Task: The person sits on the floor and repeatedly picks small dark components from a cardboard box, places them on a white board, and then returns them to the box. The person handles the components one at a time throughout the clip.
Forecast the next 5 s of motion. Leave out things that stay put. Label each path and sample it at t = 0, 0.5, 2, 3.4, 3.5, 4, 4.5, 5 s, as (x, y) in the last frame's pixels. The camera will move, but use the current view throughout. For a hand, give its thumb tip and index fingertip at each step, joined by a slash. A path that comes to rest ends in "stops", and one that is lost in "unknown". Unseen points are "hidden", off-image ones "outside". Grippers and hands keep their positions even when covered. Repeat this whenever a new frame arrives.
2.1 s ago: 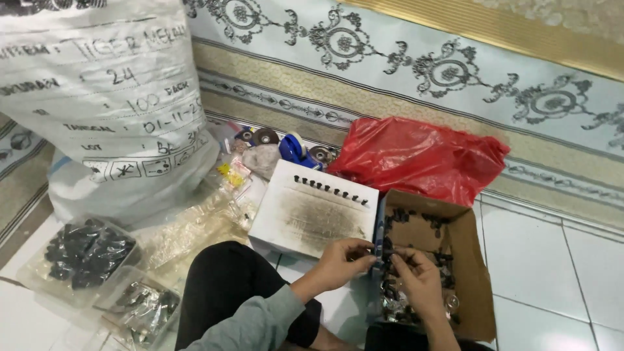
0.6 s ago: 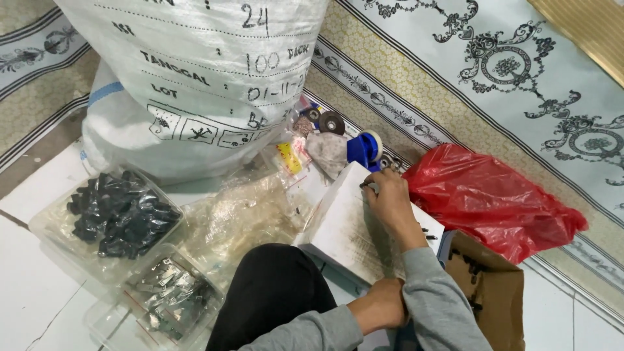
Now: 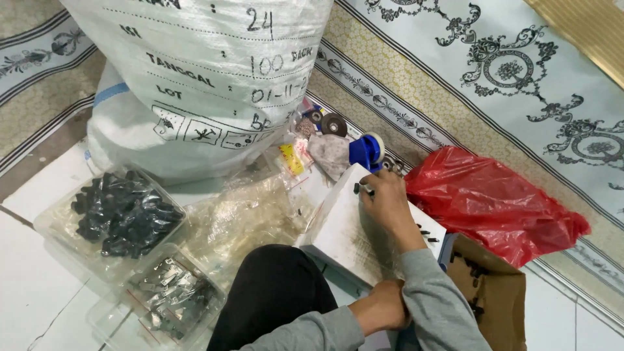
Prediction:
left hand: (412, 307)/(411, 303) (413, 307)/(412, 302) (410, 299)/(406, 304) (437, 320)/(441, 310) (431, 327)/(433, 318) (407, 293)/(407, 299) (429, 295)/(432, 297) (427, 287)/(430, 280)
right hand: (363, 194)/(361, 186) (360, 187)/(358, 185) (472, 265)/(472, 252) (472, 345)/(467, 338) (478, 345)/(470, 337) (499, 346)/(486, 339) (492, 344)/(484, 338) (491, 340)/(481, 336)

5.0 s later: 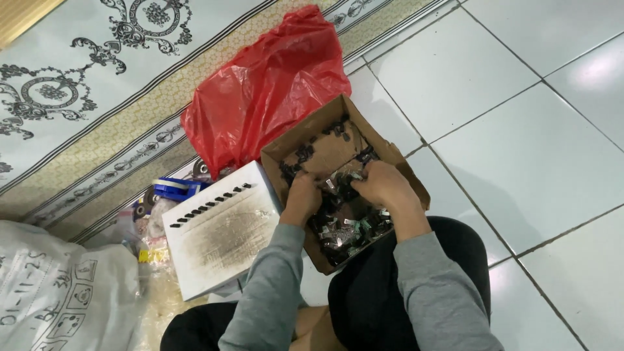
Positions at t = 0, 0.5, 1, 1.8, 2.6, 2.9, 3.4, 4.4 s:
small black component: hidden hidden (343, 182) (297, 211) (222, 301) (222, 295) (229, 290) (256, 199)
left hand: (318, 188)/(321, 178) (349, 179)/(348, 175) (345, 192)/(345, 184) (296, 213)/(300, 208) (215, 310)/(218, 300) (210, 306)/(211, 296) (226, 296)/(225, 287) (236, 268)/(239, 259)
right hand: (352, 182)/(365, 177) (358, 185)/(358, 185) (350, 187)/(352, 184) (339, 189)/(342, 185) (230, 297)/(230, 294) (225, 295)/(225, 294) (227, 294)/(227, 297) (254, 204)/(252, 198)

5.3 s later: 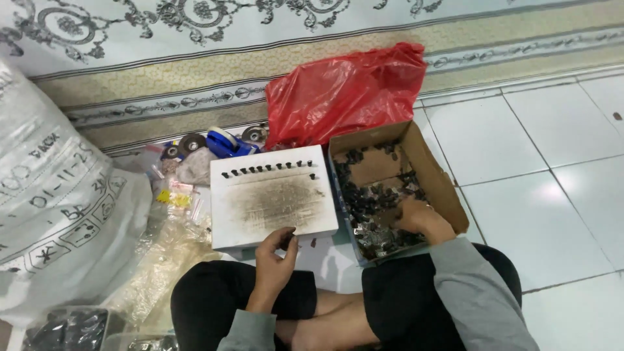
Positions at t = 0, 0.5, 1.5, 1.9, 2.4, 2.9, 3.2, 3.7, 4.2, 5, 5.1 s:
small black component: hidden hidden hidden hidden hidden hidden hidden hidden (369, 198) (338, 222) (313, 227)
left hand: (295, 239)/(294, 228) (364, 203)/(364, 196) (379, 182)/(376, 179) (387, 182)/(386, 181) (387, 181)/(383, 184) (382, 178)/(382, 183) (378, 178)/(375, 177) (382, 181)/(381, 179) (370, 198)/(369, 195) (337, 222)/(339, 218) (311, 229)/(312, 224)
right hand: (391, 227)/(405, 221) (399, 199)/(397, 191) (404, 183)/(402, 189) (397, 182)/(399, 186) (398, 181)/(397, 177) (403, 178)/(399, 176) (403, 171)/(401, 170) (405, 183)/(403, 178) (392, 184)/(393, 192) (375, 180)/(378, 178) (372, 181)/(375, 186)

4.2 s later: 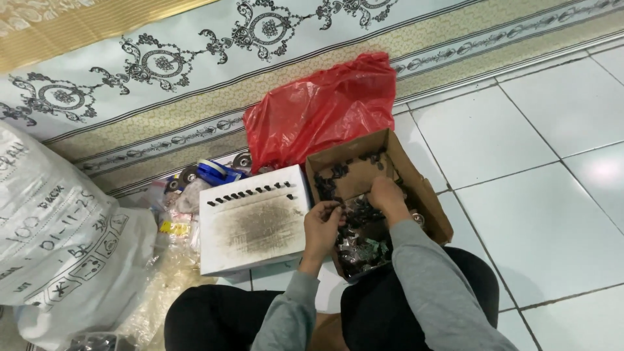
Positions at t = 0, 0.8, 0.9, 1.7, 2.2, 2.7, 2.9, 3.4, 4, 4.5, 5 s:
small black component: (339, 208) (305, 235) (281, 242) (268, 250) (277, 252) (280, 251) (280, 253) (282, 253) (278, 201) (282, 195) (283, 196)
left hand: (339, 208)/(340, 205) (303, 235)/(307, 231) (279, 244)/(281, 239) (268, 254)/(269, 244) (276, 254)/(277, 247) (278, 254)/(280, 245) (278, 256)/(281, 247) (278, 255)/(282, 246) (263, 245)/(265, 234) (270, 244)/(274, 238) (268, 245)/(273, 238)
right hand: (374, 190)/(376, 198) (354, 189)/(359, 186) (347, 190)/(353, 195) (288, 244)/(288, 244) (284, 251)/(284, 251) (283, 249)/(283, 249) (285, 252)/(286, 252) (289, 250)/(290, 254) (280, 203)/(281, 198) (290, 194)/(290, 191) (291, 196)/(290, 190)

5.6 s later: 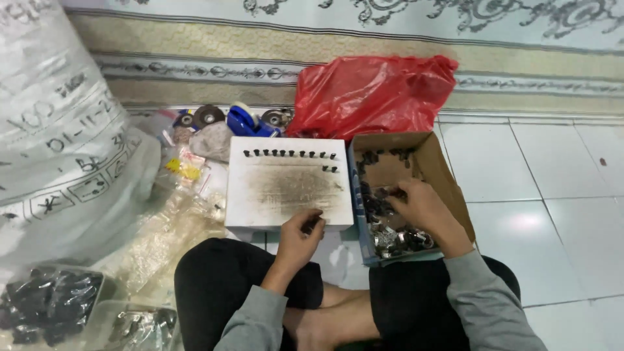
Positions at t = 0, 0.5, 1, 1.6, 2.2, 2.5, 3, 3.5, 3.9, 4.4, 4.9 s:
small black component: hidden hidden hidden hidden hidden hidden hidden (319, 203) (312, 205) (307, 197) (312, 199)
left hand: (323, 220)/(323, 212) (390, 202)/(390, 194) (349, 189)/(349, 193) (391, 196)/(387, 195) (412, 189)/(405, 188) (412, 184)/(406, 187) (425, 185)/(417, 185) (316, 204)/(316, 199) (311, 206)/(313, 199) (303, 199)/(306, 192) (307, 200)/(311, 194)
right hand: (389, 199)/(395, 197) (401, 210)/(398, 201) (424, 196)/(422, 192) (423, 196)/(418, 193) (425, 191)/(421, 190) (427, 186)/(421, 190) (436, 183)/(431, 182) (433, 191)/(431, 192) (346, 203)/(344, 202) (316, 196)/(312, 197) (317, 198)/(317, 198)

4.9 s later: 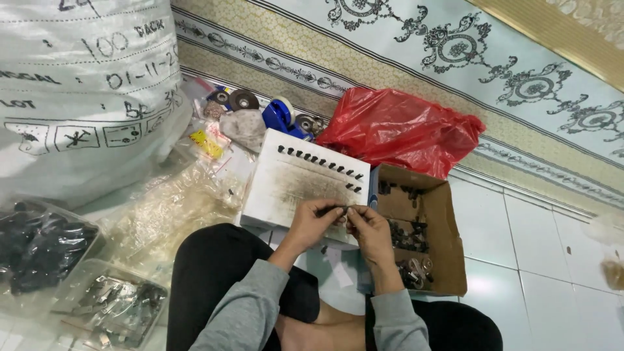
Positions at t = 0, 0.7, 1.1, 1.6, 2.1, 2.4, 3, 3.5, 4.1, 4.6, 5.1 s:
small black component: (346, 209) (341, 199) (346, 182) (343, 183) stops
left hand: (343, 209)/(346, 203) (340, 202)/(339, 194) (327, 202)/(326, 190) (328, 200)/(330, 191) (329, 203)/(329, 194) (344, 209)/(341, 200) (393, 235)/(397, 230) (367, 218)/(363, 219) (392, 228)/(387, 221) (419, 227)/(413, 224) (413, 217)/(407, 219)
right hand: (349, 210)/(347, 210) (345, 203)/(346, 199) (349, 185)/(350, 181) (345, 187)/(346, 183) (376, 180)/(376, 172) (426, 221)/(429, 216) (413, 247)/(410, 241) (435, 235)/(430, 230) (429, 237)/(424, 233) (438, 234)/(432, 231) (452, 228)/(444, 227)

